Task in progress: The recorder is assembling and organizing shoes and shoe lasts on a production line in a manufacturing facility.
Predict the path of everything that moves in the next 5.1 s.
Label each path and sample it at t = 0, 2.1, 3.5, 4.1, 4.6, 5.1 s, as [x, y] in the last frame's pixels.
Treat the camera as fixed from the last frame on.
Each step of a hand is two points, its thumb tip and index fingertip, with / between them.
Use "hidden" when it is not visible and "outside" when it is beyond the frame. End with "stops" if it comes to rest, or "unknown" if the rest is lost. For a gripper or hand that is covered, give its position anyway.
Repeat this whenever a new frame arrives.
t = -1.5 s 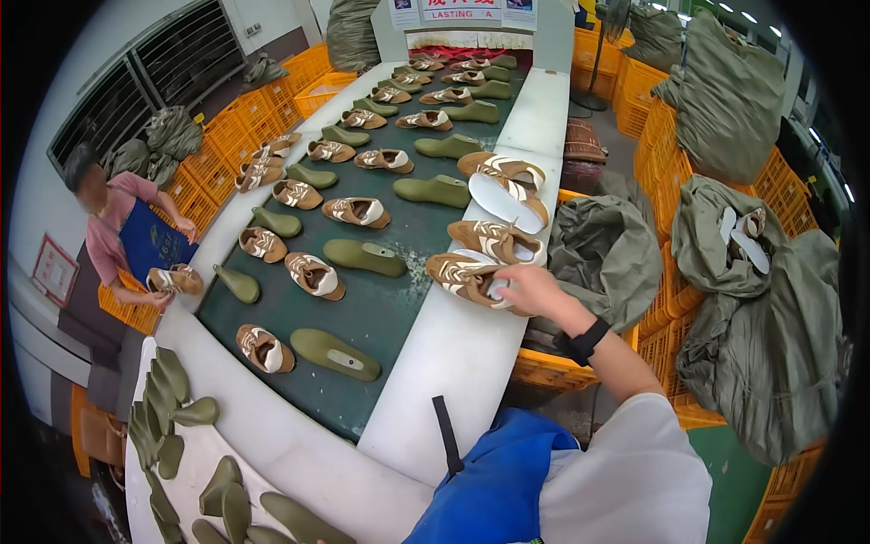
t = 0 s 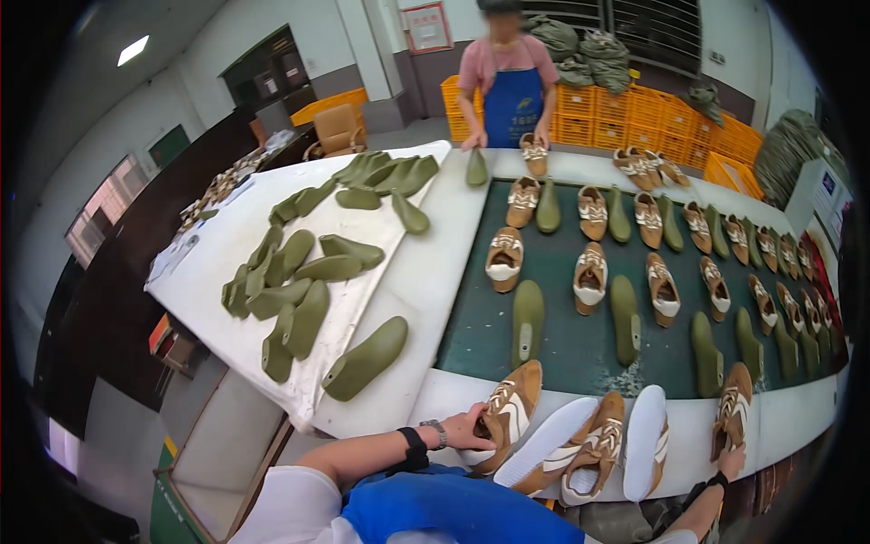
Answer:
brown and white sneaker upper: [507, 412] [529, 422] stops
brown and white sneaker upper: [731, 412] [681, 445] stops
green shoe last: [366, 358] [366, 358] [421, 358] [423, 362] [420, 349] [500, 317]
green shoe last: [279, 345] [311, 334] [357, 345] stops
green shoe last: [328, 268] [328, 268] [329, 304] [315, 327] stops
green shoe last: [352, 250] [352, 250] [352, 250] [352, 250] [382, 255] [420, 279]
left hand: [495, 446]/[492, 405] [341, 354]/[351, 336] [334, 307]/[338, 291] [325, 322]/[332, 309] [374, 258]/[366, 249] [421, 279]/[407, 297]
right hand: [730, 458]/[747, 447] [323, 351]/[328, 334] [422, 377]/[445, 363] [419, 383]/[444, 369] [406, 377]/[430, 364] [507, 347]/[517, 324]

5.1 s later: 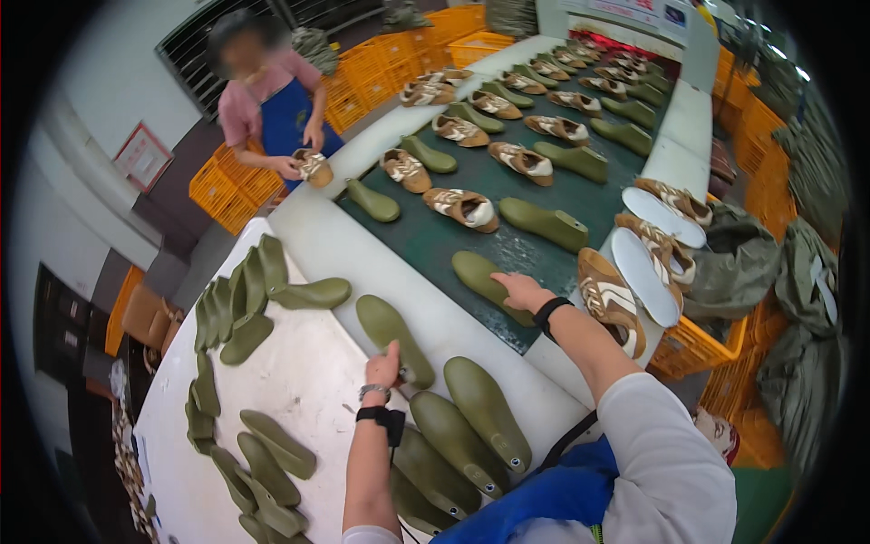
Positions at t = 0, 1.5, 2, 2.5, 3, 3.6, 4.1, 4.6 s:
green shoe last: [489, 283] [522, 254] stops
green shoe last: [487, 412] [496, 393] [498, 402] stops
green shoe last: [394, 340] [401, 332] [401, 332] [420, 315] [407, 320] [414, 315] [410, 316] [406, 317]
green shoe last: [279, 443] [282, 432] [350, 345] [377, 331] stops
green shoe last: [268, 468] [268, 468] [268, 468] [259, 457] [287, 446] [347, 358] stops
green shoe last: [272, 507] [272, 507] [272, 507] [272, 507] [272, 507] [268, 500] [318, 391] [328, 379]
green shoe last: [232, 479] [232, 479] [232, 479] [232, 479] [232, 479] [232, 479] [232, 479] [249, 449]
left hand: [396, 338]/[399, 367] [299, 431]/[266, 430] [360, 348]/[349, 331] [275, 466]/[261, 462] [297, 450]/[278, 447] [281, 498]/[264, 507] [336, 398]/[313, 390] [269, 455]/[256, 460]
right hand: [512, 297]/[494, 277] [486, 437]/[486, 424] [478, 412]/[469, 397] [452, 339]/[446, 311] [443, 344]/[436, 316] [447, 334]/[441, 310] stops

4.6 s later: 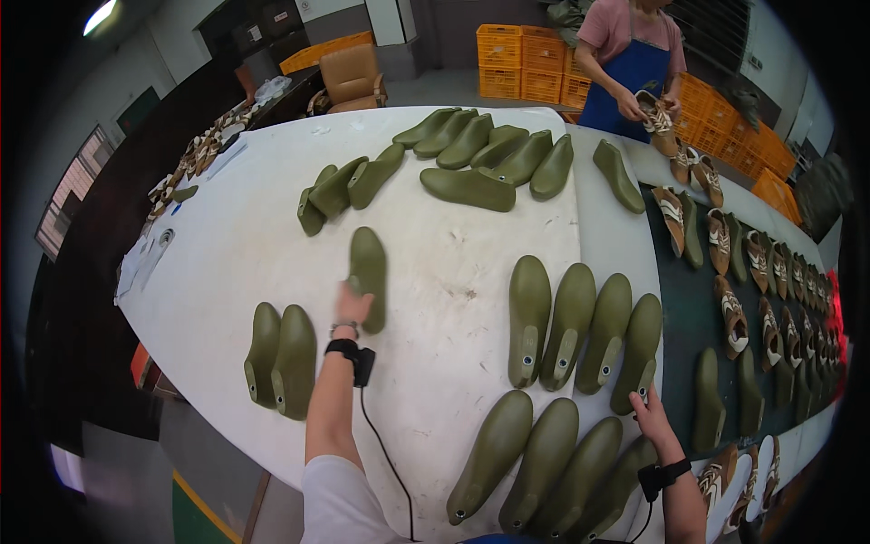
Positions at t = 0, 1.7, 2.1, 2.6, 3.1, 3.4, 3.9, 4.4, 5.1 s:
brown and white sneaker upper: [716, 476] [704, 496] [701, 484] [690, 498] [689, 365] [686, 326] [698, 321] stops
brown and white sneaker upper: [731, 490] [731, 490] [731, 490] [731, 490] [731, 490] [731, 490] [718, 498] [728, 490] [704, 497]
green shoe last: [367, 277] [509, 325] stops
green shoe last: [262, 354] [286, 338] [432, 426] [469, 463] stops
left hand: [370, 295]/[349, 283] [283, 359]/[269, 352] [431, 467]/[410, 440] outside/[687, 522] [687, 401]/[684, 378] [682, 366]/[683, 340] [589, 482]/[581, 460] [579, 496]/[564, 479] [607, 525]/[631, 506]
right hand: [634, 396]/[645, 372] [665, 538]/[667, 533] [676, 512]/[699, 504] [678, 515]/[677, 502] [716, 530]/[717, 525] [699, 540]/[701, 535] [703, 520]/[715, 506] [700, 520]/[708, 514] outside

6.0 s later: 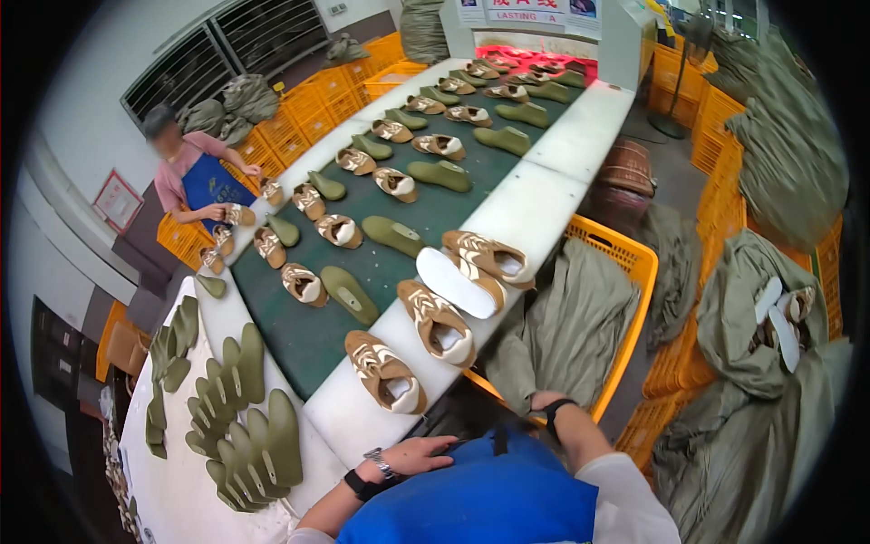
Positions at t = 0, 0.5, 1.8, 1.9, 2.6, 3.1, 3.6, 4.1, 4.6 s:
orange plastic crate: [578, 320] [572, 318] [580, 280] [580, 280] [580, 280] [580, 280] hidden hidden hidden
gray-green woven sack: [564, 326] [564, 318] [541, 325] [546, 325] [534, 328] hidden hidden hidden hidden
left hand: [451, 461]/[456, 437] [534, 406]/[547, 381] [526, 411]/[521, 383] [535, 409]/[525, 389] [525, 396]/[508, 404] [626, 203]/[616, 189] [624, 171]/[619, 167] [664, 124]/[664, 118] [650, 130]/[647, 130]
right hand: [531, 403]/[529, 395] [600, 408]/[597, 399] [586, 385]/[579, 379] [583, 362]/[574, 359] [712, 309]/[706, 313] [705, 234]/[701, 237] [702, 199]/[694, 199] [699, 172]/[694, 174] [683, 122]/[679, 122]

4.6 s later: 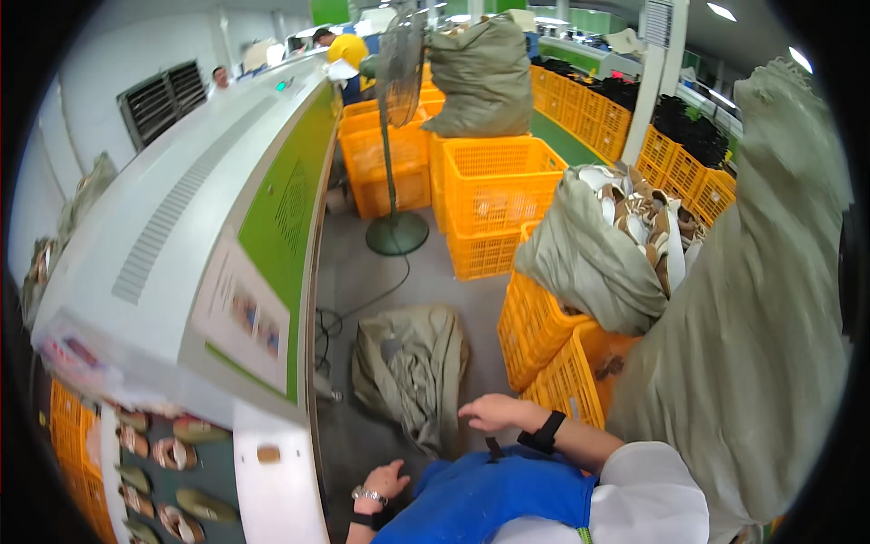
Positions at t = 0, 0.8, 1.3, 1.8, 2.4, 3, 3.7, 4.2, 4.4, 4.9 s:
bunch of brown and white sneaker uppers: hidden hidden hidden [459, 33] [459, 33] [470, 33] outside [481, 27] [479, 30] [475, 38]
left hand: [408, 478]/[400, 462] [405, 329]/[406, 316] [436, 229]/[438, 224] [441, 99]/[431, 91] [472, 61]/[466, 60] [470, 49]/[470, 37] [458, 14]/[460, 13] [460, 47]/[458, 48] [458, 48]/[456, 50] [454, 61]/[452, 62]
right hand: [472, 424]/[461, 416] [463, 309]/[457, 305] [492, 212]/[490, 207] [509, 130]/[510, 126] [486, 35]/[488, 34] [483, 32]/[480, 30] [506, 34]/[511, 38] [509, 41]/[518, 47] [509, 45]/[518, 49] [503, 56]/[506, 50]

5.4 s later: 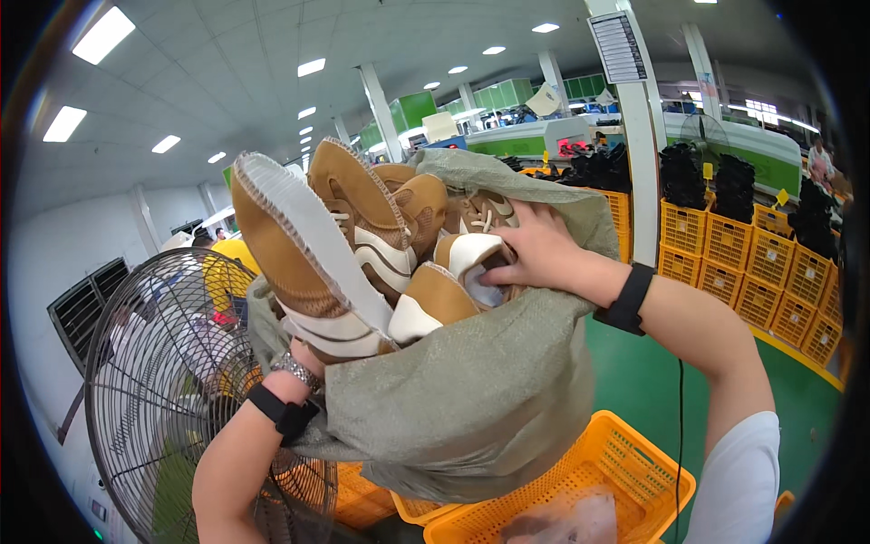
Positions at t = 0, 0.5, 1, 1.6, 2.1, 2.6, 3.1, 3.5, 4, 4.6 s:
bunch of brown and white sneaker uppers: [367, 258] [387, 229] [367, 242] [380, 265] [364, 321] [311, 206] hidden hidden hidden hidden
left hand: [367, 355]/[361, 343] [362, 310]/[358, 301] [343, 337]/[339, 326] [347, 358]/[341, 343] [352, 372]/[344, 354] [299, 312]/[287, 284] [499, 113]/[460, 53] unknown
right hand: [492, 278]/[496, 226] [468, 248]/[479, 205] [501, 247]/[514, 232] [490, 307]/[484, 279] [440, 329]/[427, 311] [421, 113]/[383, 110] unknown

